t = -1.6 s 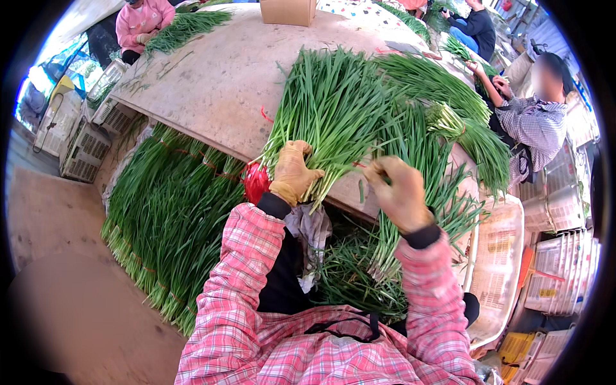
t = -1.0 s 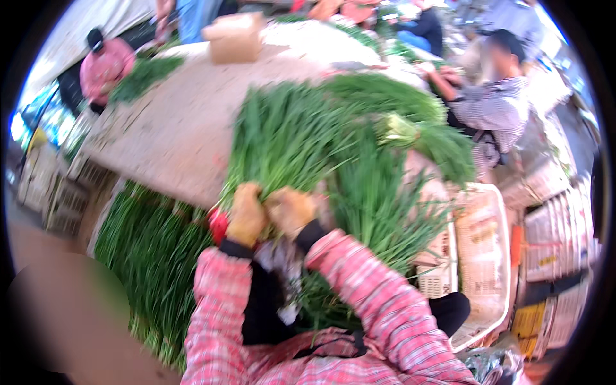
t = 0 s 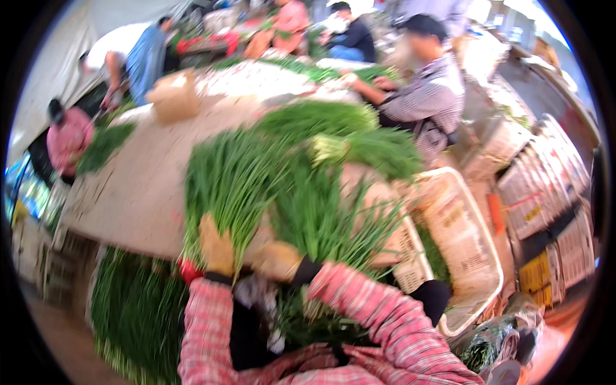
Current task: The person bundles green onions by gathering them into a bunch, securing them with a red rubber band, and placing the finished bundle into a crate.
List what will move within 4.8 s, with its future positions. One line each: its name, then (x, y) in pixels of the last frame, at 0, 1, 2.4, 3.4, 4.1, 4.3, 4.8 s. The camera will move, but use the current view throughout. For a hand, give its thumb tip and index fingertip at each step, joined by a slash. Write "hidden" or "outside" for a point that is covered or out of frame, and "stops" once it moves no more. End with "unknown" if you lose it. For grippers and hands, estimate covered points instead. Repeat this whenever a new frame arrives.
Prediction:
red tie band: (260, 228) (250, 229) (236, 239) hidden hidden hidden hidden
left hand: (227, 230)/(208, 215) (233, 241)/(202, 208) (225, 244)/(194, 210) (216, 245)/(188, 210) stops
right hand: (255, 268)/(252, 261) (260, 227)/(266, 222) (239, 246)/(237, 245) (235, 249)/(236, 249) (231, 247)/(233, 248) (235, 251)/(237, 252) (234, 252)/(237, 253)

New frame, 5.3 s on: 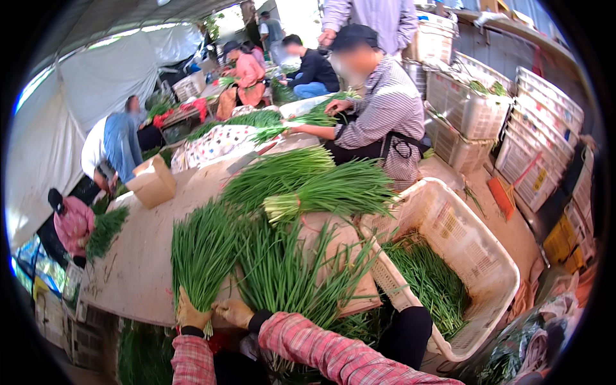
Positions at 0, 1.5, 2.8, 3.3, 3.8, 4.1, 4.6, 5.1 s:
red tie band: (213, 307) (211, 297) (193, 303) stops
left hand: (212, 309)/(178, 287) (190, 288)/(193, 289) (189, 298)/(191, 299) stops
right hand: (216, 311)/(215, 309) (208, 300)/(207, 299) (192, 304)/(191, 304) (189, 301)/(194, 302) (190, 302)/(194, 301) stops

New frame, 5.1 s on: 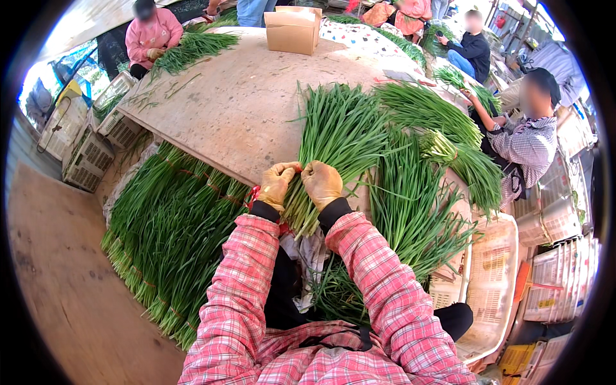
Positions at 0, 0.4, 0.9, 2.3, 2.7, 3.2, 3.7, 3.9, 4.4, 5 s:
red tie band: (299, 169) (300, 170) (298, 171) (303, 168) (300, 167) (304, 169) (300, 169) (298, 169) (296, 175) (313, 185)
left hand: (293, 168)/(297, 165) (296, 169)/(301, 163) (293, 175)/(298, 167) (301, 171)/(304, 164) (297, 167)/(301, 163) (297, 171)/(302, 162) (292, 171)/(295, 169) (293, 169)/(296, 164) (288, 172)/(290, 173) (319, 204)/(293, 163)

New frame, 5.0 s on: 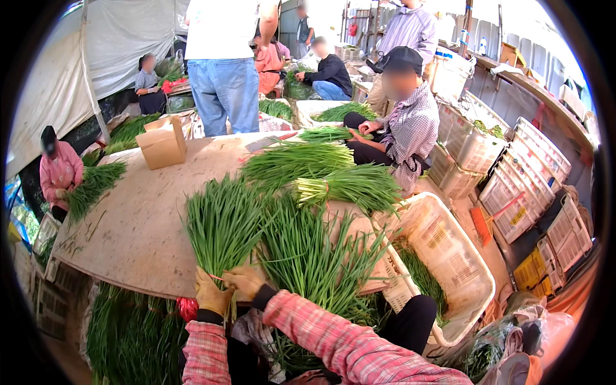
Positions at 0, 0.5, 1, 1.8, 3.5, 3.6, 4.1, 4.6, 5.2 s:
bunch of green onions: (223, 236) (228, 236) (201, 210) (233, 192) (256, 232) (257, 229) (253, 232) (249, 232) (252, 227)
red tie band: (218, 279) (227, 277) (208, 278) hidden (230, 275) (231, 271) (229, 266) (231, 267) (226, 270)
left hand: (234, 290)/(197, 267) (226, 280)/(210, 265) (224, 278)/(195, 246) (224, 256)/(227, 244) (239, 294)/(207, 261) (238, 298)/(206, 265) (225, 307)/(191, 274) (229, 296)/(196, 265) (242, 285)/(208, 261)
right hand: (224, 276)/(227, 283) (239, 274)/(240, 277) (220, 265)/(219, 264) (240, 263)/(234, 252) (240, 254)/(236, 262) (241, 251)/(238, 259) (248, 247)/(244, 252) (252, 261)/(251, 262) (227, 250)/(227, 261)

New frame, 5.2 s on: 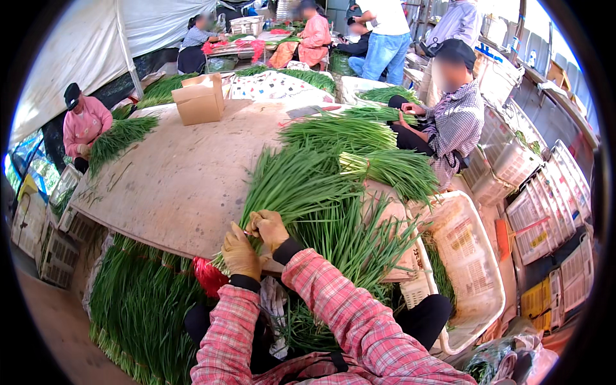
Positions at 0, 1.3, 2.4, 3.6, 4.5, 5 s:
bunch of green onions: (284, 193) (284, 195) (290, 217) (301, 279) (329, 336) (351, 329)
red tie band: (250, 234) hidden hidden (203, 275) (318, 306) (343, 310)
left hand: (263, 252)/(231, 223) (260, 239)/(233, 214) (216, 243)/(226, 219) (220, 283)/(233, 268) (337, 324)/(307, 301) (355, 328)/(325, 305)
right hand: (254, 214)/(252, 225) (278, 235)/(277, 244) (307, 228)/(293, 223) (392, 268)/(383, 263) (316, 253)/(308, 237) (367, 247)/(377, 232)

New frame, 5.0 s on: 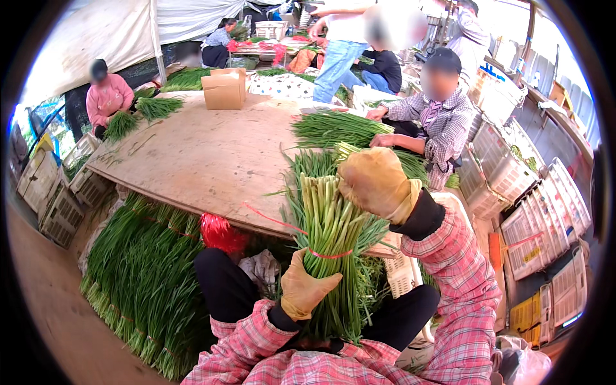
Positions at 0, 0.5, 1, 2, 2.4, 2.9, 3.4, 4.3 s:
bunch of green onions: (332, 265) (343, 266) (341, 264) (340, 264) (300, 237) (300, 246) (310, 254) (263, 218)
red tie band: (327, 255) (338, 257) (339, 255) (337, 259) (289, 219) (293, 231) (304, 241) (194, 185)
left hand: (337, 273)/(312, 249) (347, 276)/(319, 251) (348, 276)/(322, 250) (344, 277)/(319, 250) (303, 242)/(285, 220) (307, 253)/(287, 231) (310, 264)/(295, 239) (194, 196)/(219, 190)
right hand: (346, 182)/(355, 172) (370, 185)/(378, 178) (381, 192)/(381, 189) (380, 149)/(381, 149) (358, 204)/(357, 187) (321, 179)/(319, 168) (325, 166)/(330, 155) (262, 233)/(258, 208)

